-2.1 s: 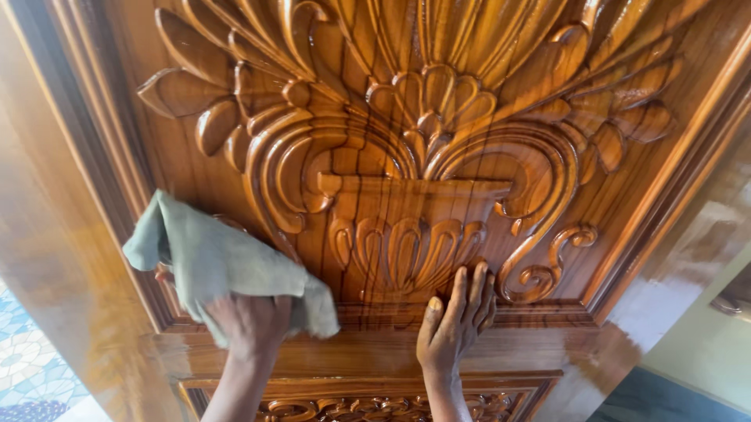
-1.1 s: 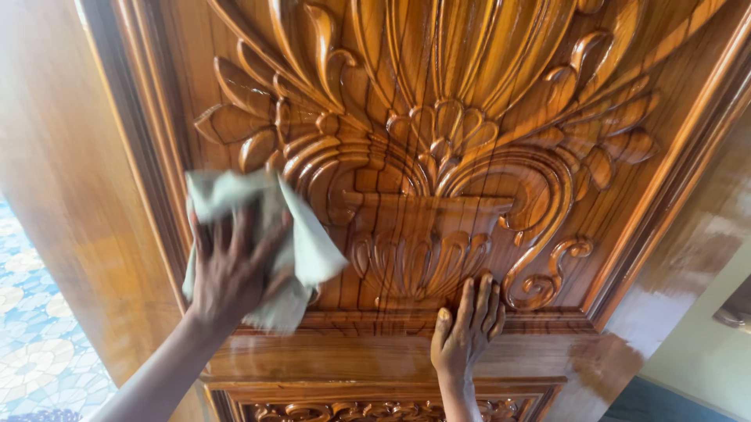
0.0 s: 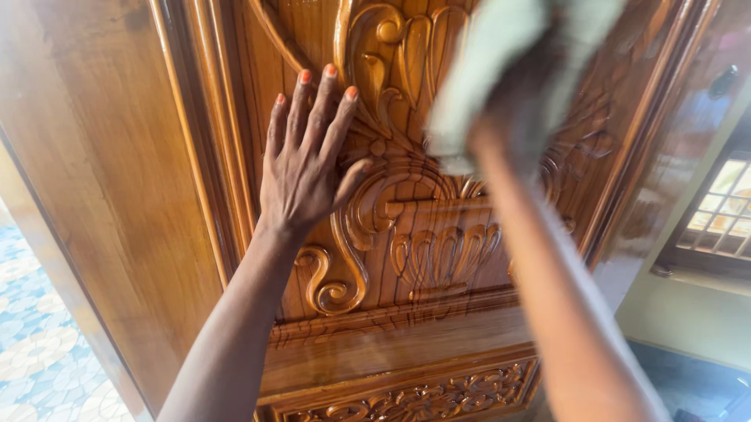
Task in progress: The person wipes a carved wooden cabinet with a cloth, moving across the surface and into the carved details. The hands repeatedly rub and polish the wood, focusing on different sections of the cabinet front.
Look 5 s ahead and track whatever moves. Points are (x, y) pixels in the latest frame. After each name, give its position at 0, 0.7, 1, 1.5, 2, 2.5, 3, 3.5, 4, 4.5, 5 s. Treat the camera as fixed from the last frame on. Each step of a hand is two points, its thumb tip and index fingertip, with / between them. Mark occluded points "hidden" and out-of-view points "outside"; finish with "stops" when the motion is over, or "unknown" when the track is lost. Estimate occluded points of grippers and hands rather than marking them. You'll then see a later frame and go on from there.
pale green cloth: (516, 73) (430, 161) (405, 79) (403, 64) (581, 86) (380, 150) (437, 80) (484, 139) (576, 153) (551, 145) (487, 192)
left hand: (374, 161)/(350, 90) (366, 173)/(346, 112) (336, 151)/(293, 95) (341, 155)/(303, 102) (352, 157)/(324, 97) (313, 162)/(277, 102) (348, 162)/(309, 104) (378, 176)/(348, 107) (412, 169)/(355, 110) (413, 180)/(390, 119) (427, 184)/(389, 123)
right hand: (484, 75)/(520, 33) (380, 177)/(399, 137) (381, 94)/(390, 34) (368, 77)/(369, 29) (543, 88)/(561, 39) (345, 190)/(351, 145) (353, 89)/(350, 56) (417, 150)/(423, 109) (527, 109)/(568, 74) (477, 127)/(502, 99) (414, 195)/(452, 145)

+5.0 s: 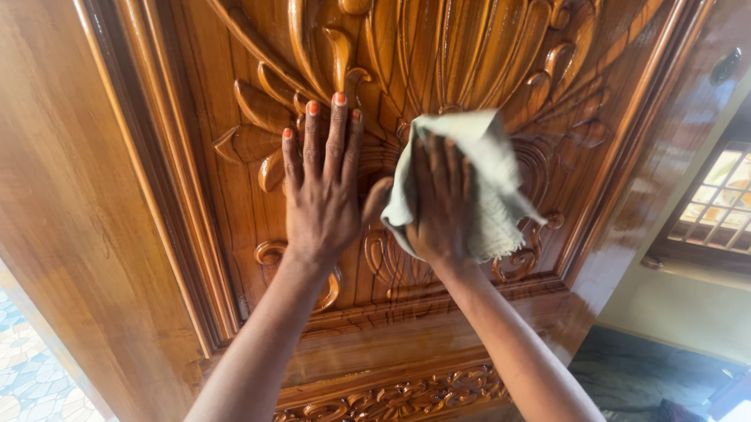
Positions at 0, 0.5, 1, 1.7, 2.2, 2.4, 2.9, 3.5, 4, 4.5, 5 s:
pale green cloth: (464, 185) (464, 199) (353, 109) (601, 102) (565, 143) (488, 129) (255, 156) (534, 54) (565, 172) (353, 165) (325, 117)
left hand: (396, 179)/(353, 112) (408, 177)/(359, 117) (400, 194)/(369, 130) (620, 168)/(638, 90) (546, 208)/(552, 126) (462, 208)/(444, 121) (314, 206)/(247, 130) (553, 91)/outside (578, 221)/(585, 149) (350, 227)/(319, 167) (362, 163)/(318, 77)
right hand: (387, 190)/(425, 135) (412, 198)/(436, 152) (317, 167)/(335, 111) (561, 117)/(606, 80) (517, 142)/(548, 103) (434, 137)/(455, 93) (292, 180)/(285, 139) (498, 47)/outside (546, 183)/(578, 147) (327, 207)/(332, 152) (316, 153)/(309, 84)

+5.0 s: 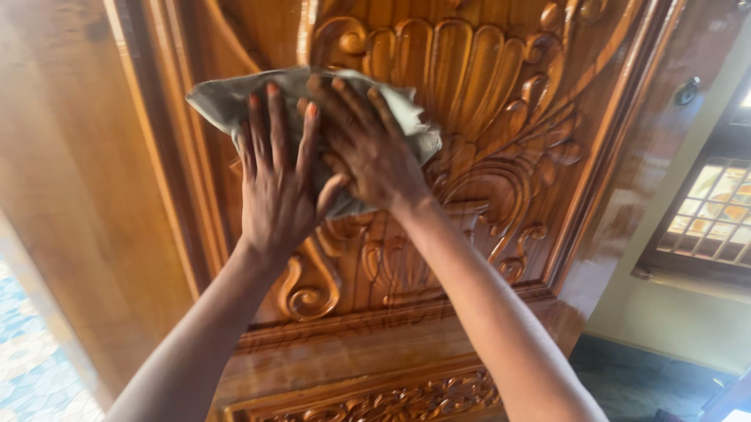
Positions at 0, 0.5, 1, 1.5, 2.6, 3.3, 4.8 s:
pale green cloth: (319, 135) (487, 63) (426, 167) (420, 104) (416, 125) (462, 113) (410, 86)
left hand: (352, 175)/(313, 101) (503, 95)/(498, 11) (434, 201)/(396, 141) (429, 156)/(400, 69) (412, 151)/(411, 95) (457, 149)/(461, 89) (388, 120)/(375, 48)
right hand: (311, 167)/(305, 107) (507, 64)/(535, 11) (426, 189)/(445, 144) (411, 113)/(423, 67) (416, 129)/(427, 91) (461, 123)/(477, 85) (406, 58)/(420, 15)

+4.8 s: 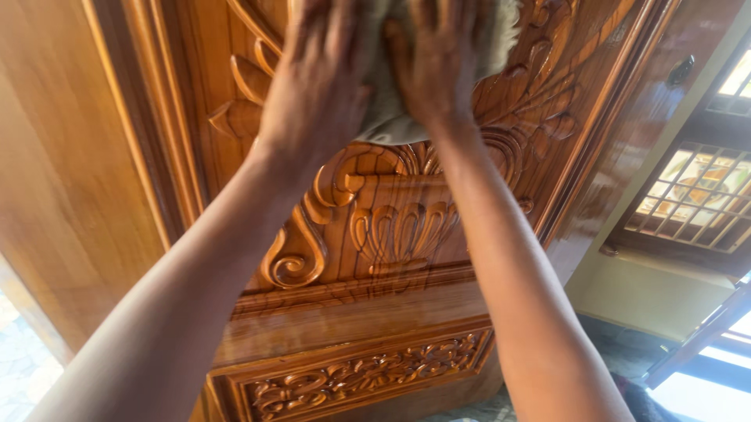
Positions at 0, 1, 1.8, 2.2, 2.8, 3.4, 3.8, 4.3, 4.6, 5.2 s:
pale green cloth: (397, 53) (482, 50) (416, 45) (531, 91) (424, 90) (257, 166) (473, 139) (583, 146) (563, 113) (323, 69)
left hand: (371, 91)/(357, 5) (465, 86)/(468, 6) (420, 76)/outside (526, 133)/(548, 73) (406, 147)/(400, 79) (298, 189)/(276, 130) (489, 164)/(514, 119) (580, 155)/(596, 125) (565, 138)/(593, 85) (316, 80)/outside
right hand: (392, 19)/outside (459, 53)/(486, 1) (424, 43)/outside (547, 128)/(573, 88) (422, 88)/(445, 47) (291, 196)/(277, 156) (491, 152)/(502, 122) (606, 179)/(622, 152) (563, 124)/(600, 88) (313, 83)/(329, 27)

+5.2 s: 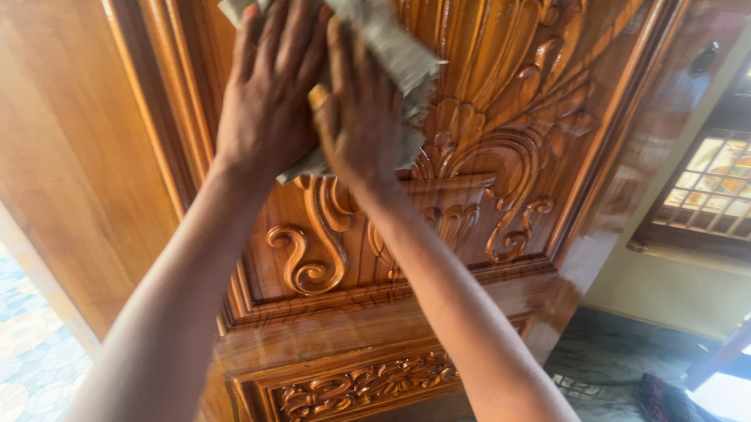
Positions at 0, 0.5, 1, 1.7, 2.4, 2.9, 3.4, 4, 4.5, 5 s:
pale green cloth: (334, 80) (363, 68) (603, 102) (486, 73) (239, 174) outside (224, 49) (254, 234) outside outside
left hand: (328, 90)/(327, 13) (395, 87)/(376, 17) (606, 125)/(637, 71) (478, 100)/(484, 29) (262, 214)/(197, 164) outside (173, 17)/outside (238, 234)/(191, 184) outside (598, 13)/outside
right hand: (325, 93)/(339, 41) (386, 90)/(394, 38) (614, 135)/(646, 94) (485, 70)/(526, 18) (224, 195)/(200, 145) outside (209, 11)/outside (253, 250)/(241, 196) outside outside

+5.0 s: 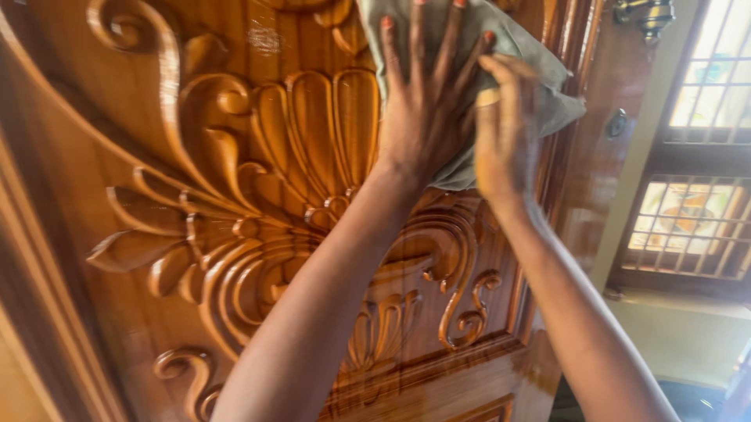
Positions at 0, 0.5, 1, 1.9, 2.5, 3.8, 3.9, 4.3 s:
pale green cloth: (467, 84) (513, 120) (496, 285) (301, 163) (375, 331) (381, 364) (329, 391) outside
left hand: (488, 99)/(487, 24) (525, 140)/(535, 81) (500, 315)/(518, 273) (298, 166)/(274, 103) (371, 379)/(370, 332) (366, 401)/(368, 354) outside/(313, 375) outside
right hand: (495, 86)/(505, 42) (548, 119)/(566, 86) (511, 301)/(524, 275) (287, 118)/(287, 91) (376, 334)/(385, 295) (407, 351)/(437, 318) (358, 373)/(401, 335) outside

